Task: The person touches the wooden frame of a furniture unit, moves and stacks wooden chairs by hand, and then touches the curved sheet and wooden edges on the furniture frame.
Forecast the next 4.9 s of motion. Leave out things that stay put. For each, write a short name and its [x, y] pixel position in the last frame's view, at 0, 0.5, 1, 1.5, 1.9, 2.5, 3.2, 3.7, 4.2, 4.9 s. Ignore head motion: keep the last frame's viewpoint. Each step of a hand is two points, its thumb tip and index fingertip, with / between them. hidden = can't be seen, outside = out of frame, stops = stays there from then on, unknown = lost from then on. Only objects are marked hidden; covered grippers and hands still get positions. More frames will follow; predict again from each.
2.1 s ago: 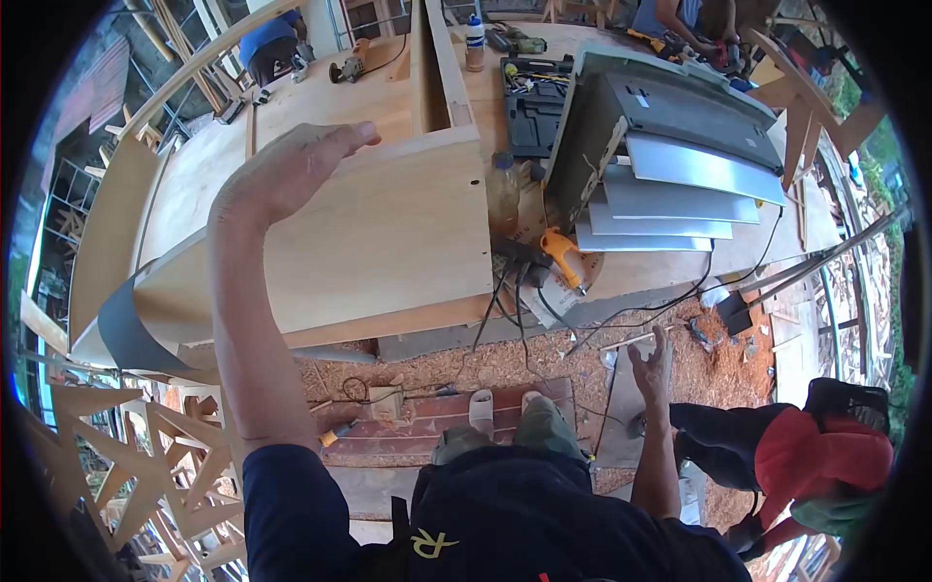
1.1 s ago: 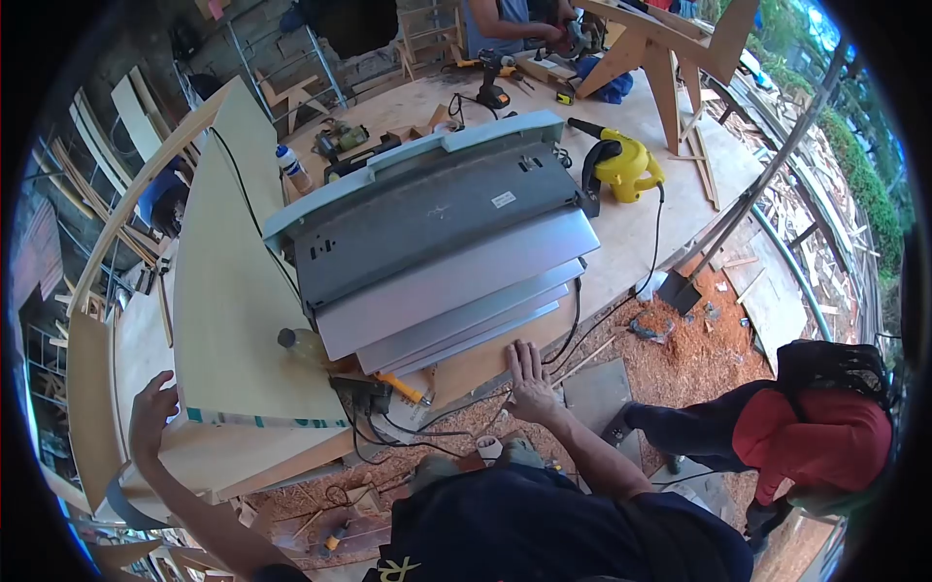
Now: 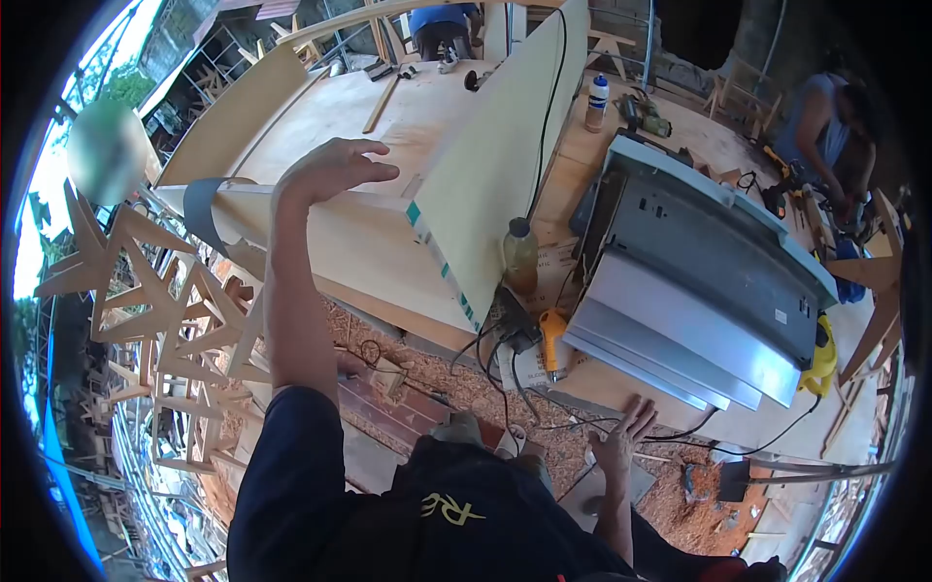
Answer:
left hand: [390, 173]/[379, 155] [380, 151]/[369, 137] [338, 364]/[347, 342] [372, 542]/[365, 514] outside/[372, 545] [447, 566]/[423, 539] [473, 581]/[435, 533] [479, 578]/[433, 532] stops
right hand: [596, 433]/[644, 400] [586, 436]/[605, 404] [284, 280]/[270, 254] [291, 219]/[308, 179] [295, 219]/[302, 174] [258, 218]/[267, 172] [262, 233]/[266, 178] [257, 231]/[262, 182] [263, 221]/[262, 178] [270, 211]/[271, 169]

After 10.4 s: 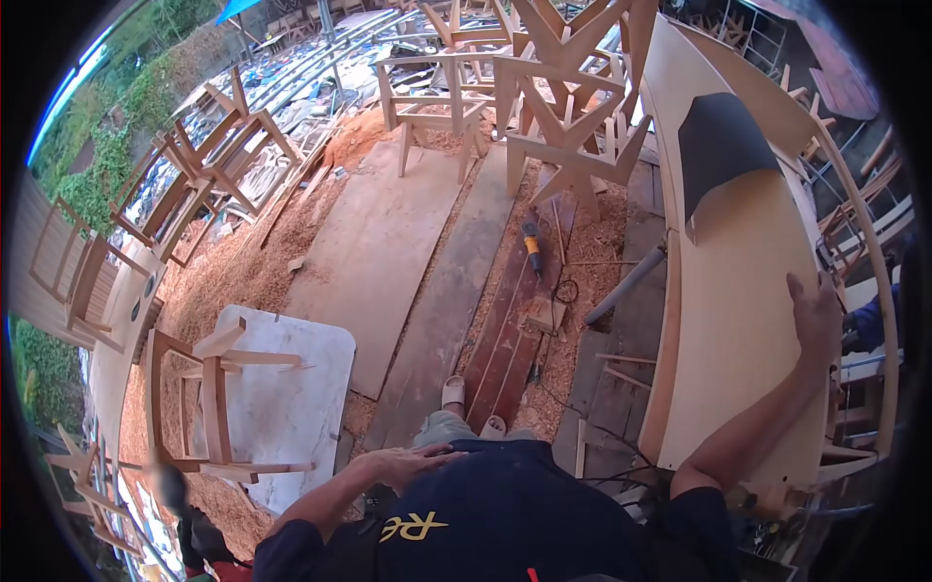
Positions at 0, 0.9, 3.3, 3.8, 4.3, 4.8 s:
left hand: [410, 500]/[462, 455] [408, 488]/[445, 446] [259, 272]/[198, 277] [294, 391]/[234, 377] [165, 424]/[122, 465] [201, 342]/[142, 358]
right hand: [797, 278]/[821, 275] [799, 267]/[819, 264] [736, 180]/[776, 167] [445, 268]/[448, 264] [429, 325]/[432, 315] [468, 321]/[471, 310]

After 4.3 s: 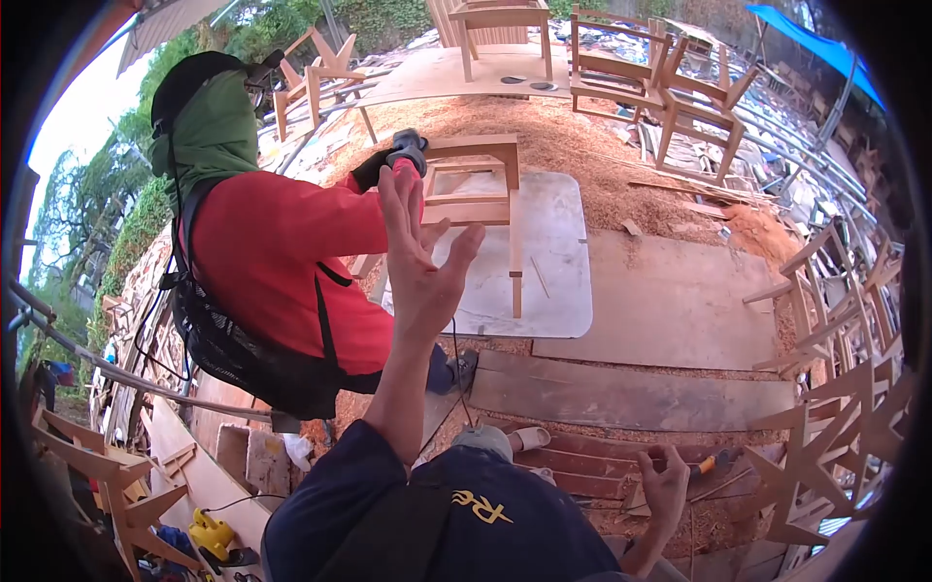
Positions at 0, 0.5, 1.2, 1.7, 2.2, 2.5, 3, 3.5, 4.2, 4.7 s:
left hand: [479, 228]/[387, 170] [594, 252]/[533, 162] [678, 348]/[697, 265] [689, 402]/[721, 339] [668, 437]/[710, 391] [689, 434]/[730, 385] [730, 443]/[780, 379] [683, 474]/[709, 442] [671, 490]/[719, 465] [676, 499]/[743, 452]
right hand: [647, 454]/[656, 451] [654, 487]/[663, 484] [712, 572]/[726, 574] unknown

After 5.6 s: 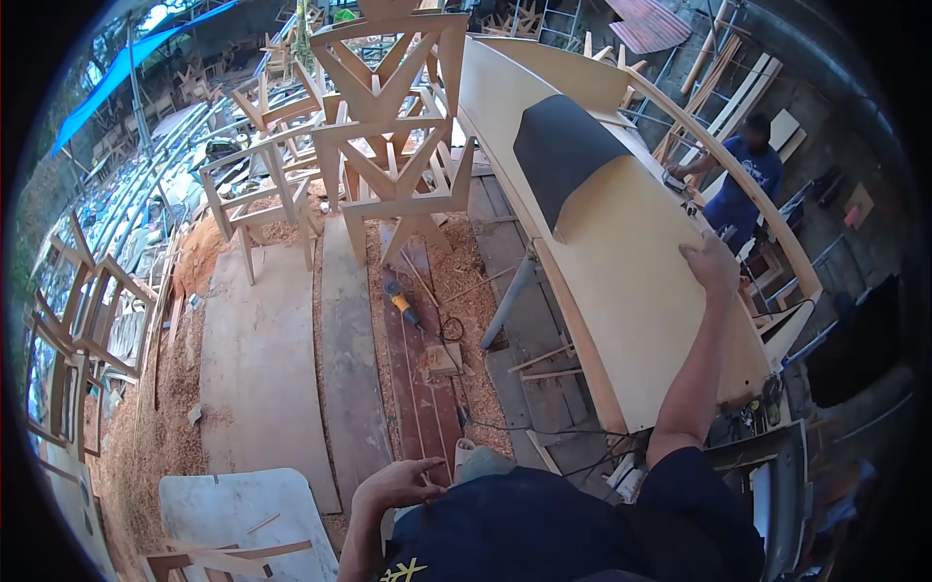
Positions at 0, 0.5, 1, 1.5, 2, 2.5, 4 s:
left hand: [444, 495]/[442, 461] [517, 448]/[526, 413] [716, 228]/[722, 209] [724, 279]/[718, 256] stops
right hand: [686, 247]/[705, 239] [682, 249]/[703, 232] [712, 272]/[730, 256] [746, 332]/[759, 320] [741, 334]/[756, 324] [739, 336]/[757, 323] [757, 351]/[766, 352]

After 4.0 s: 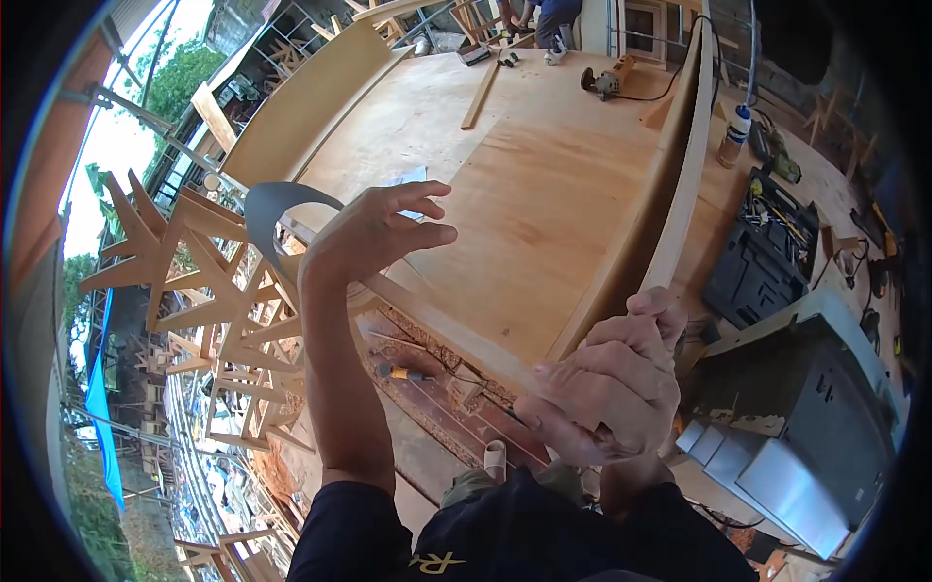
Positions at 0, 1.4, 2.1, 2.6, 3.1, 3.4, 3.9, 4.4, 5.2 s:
left hand: [451, 239]/[444, 195] [441, 233]/[447, 193] [436, 232]/[438, 190] [443, 230]/[436, 181] [434, 231]/[430, 182] [444, 232]/[439, 181] [439, 229]/[438, 179] [429, 219]/[429, 174] [438, 424]/[435, 413]
right hand: [522, 399]/[555, 383] [539, 402]/[567, 400] [545, 397]/[569, 397] [535, 410]/[555, 390] [540, 400]/[554, 394] [543, 406]/[556, 399] [536, 408]/[556, 401] [529, 400]/[547, 385] [539, 388]/[552, 368]

